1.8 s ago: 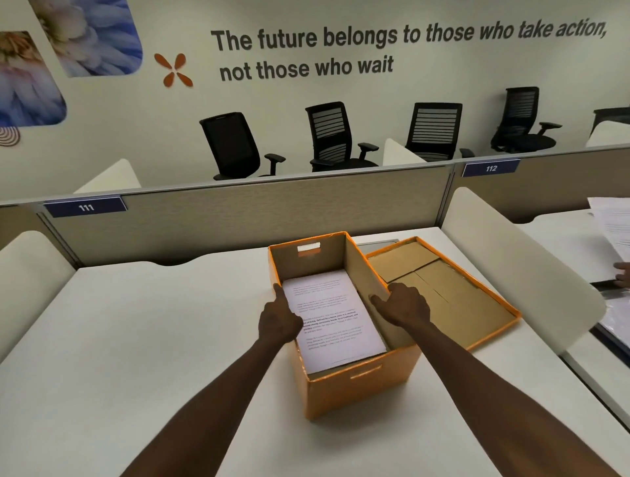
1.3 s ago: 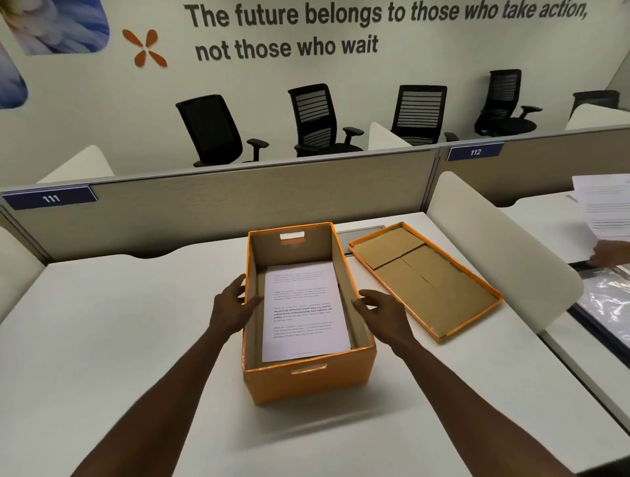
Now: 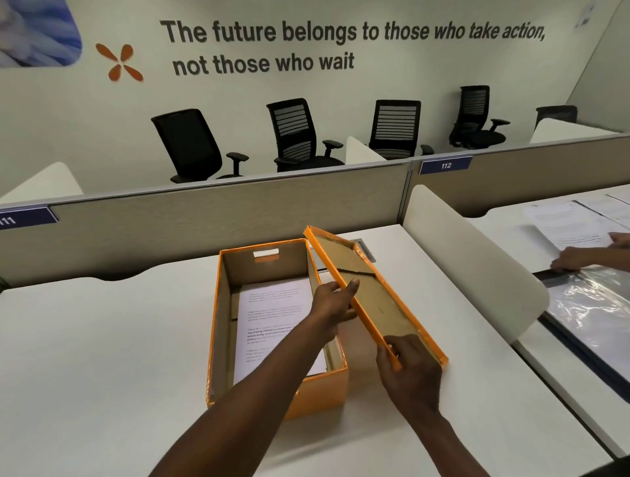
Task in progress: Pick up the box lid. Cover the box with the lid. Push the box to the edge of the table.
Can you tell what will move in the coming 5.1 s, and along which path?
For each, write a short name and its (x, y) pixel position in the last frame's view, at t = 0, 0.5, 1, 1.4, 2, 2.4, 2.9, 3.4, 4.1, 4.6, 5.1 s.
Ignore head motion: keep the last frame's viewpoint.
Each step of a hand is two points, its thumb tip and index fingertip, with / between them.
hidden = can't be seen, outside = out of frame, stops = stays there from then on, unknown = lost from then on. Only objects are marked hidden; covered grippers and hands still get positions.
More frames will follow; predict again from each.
orange box lid: (376, 297) (379, 298) (402, 271) (381, 245) (230, 220) (245, 297) (263, 312) (244, 300) (253, 307) (260, 304) (260, 296)
left hand: (356, 285)/(343, 287) (369, 302)/(357, 281) (403, 313)/(387, 271) (326, 239)/(304, 199) (193, 225)/(193, 209) (204, 261)/(198, 251) (239, 293)/(231, 280) (226, 291)/(205, 282) (217, 280)/(203, 279) (219, 249)/(209, 253) (218, 238)/(215, 240)
right hand: (379, 351)/(385, 343) (381, 262)/(398, 241) (374, 194)/(389, 185) (466, 69)/(492, 12) (364, 176)/(366, 153) (323, 286)/(336, 263) (331, 302)/(338, 283) (314, 293)/(319, 275) (309, 284)/(323, 269) (292, 246)/(306, 234) (290, 231)/(296, 226)

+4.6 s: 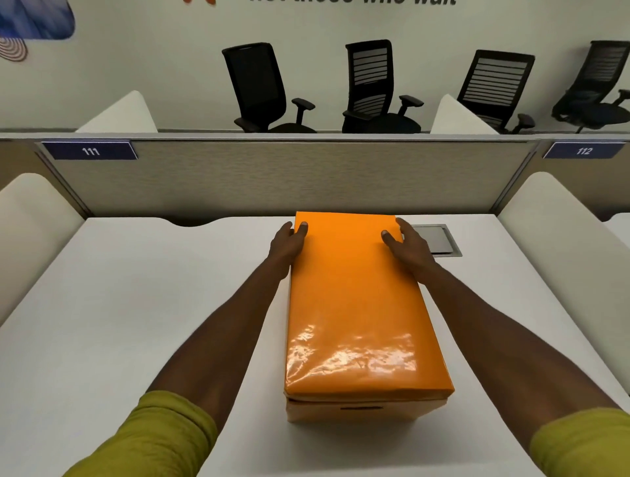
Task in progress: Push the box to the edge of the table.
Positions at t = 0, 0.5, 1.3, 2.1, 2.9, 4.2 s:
orange cardboard box: (359, 410) (359, 410) hidden hidden hidden (372, 415)
orange box lid: (358, 300) (355, 298) (361, 310) (358, 314) (354, 303) (366, 309)
left hand: (305, 223)/(289, 224) (300, 208)/(294, 209) (302, 220)/(302, 223) (300, 224)/(296, 218) (301, 226)/(284, 220) (338, 395)/(300, 336)
right hand: (384, 232)/(398, 219) (379, 213)/(383, 207) (377, 216)/(382, 214) (372, 218)/(378, 222) (386, 209)/(390, 207) (415, 385)/(448, 340)

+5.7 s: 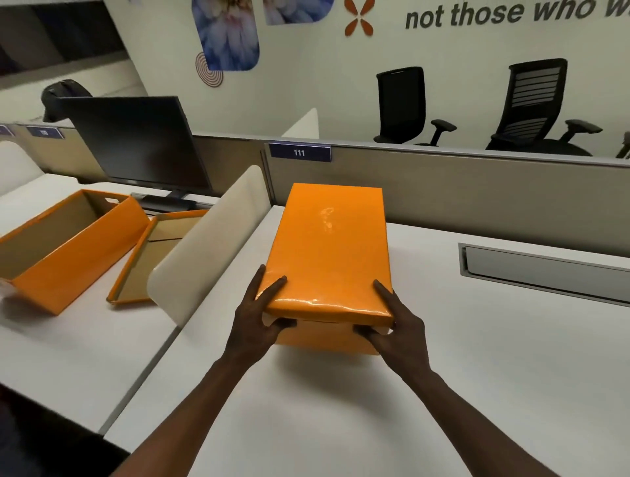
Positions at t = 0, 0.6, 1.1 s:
orange cardboard box: (327, 336) (250, 301) (245, 292)
orange box lid: (332, 251) (265, 227) (252, 221)
left hand: (291, 321)/(277, 275) (223, 288)/(214, 248) (236, 296)/(246, 251)
right hand: (349, 328)/(374, 282) (267, 292)/(294, 254) (262, 293)/(262, 251)

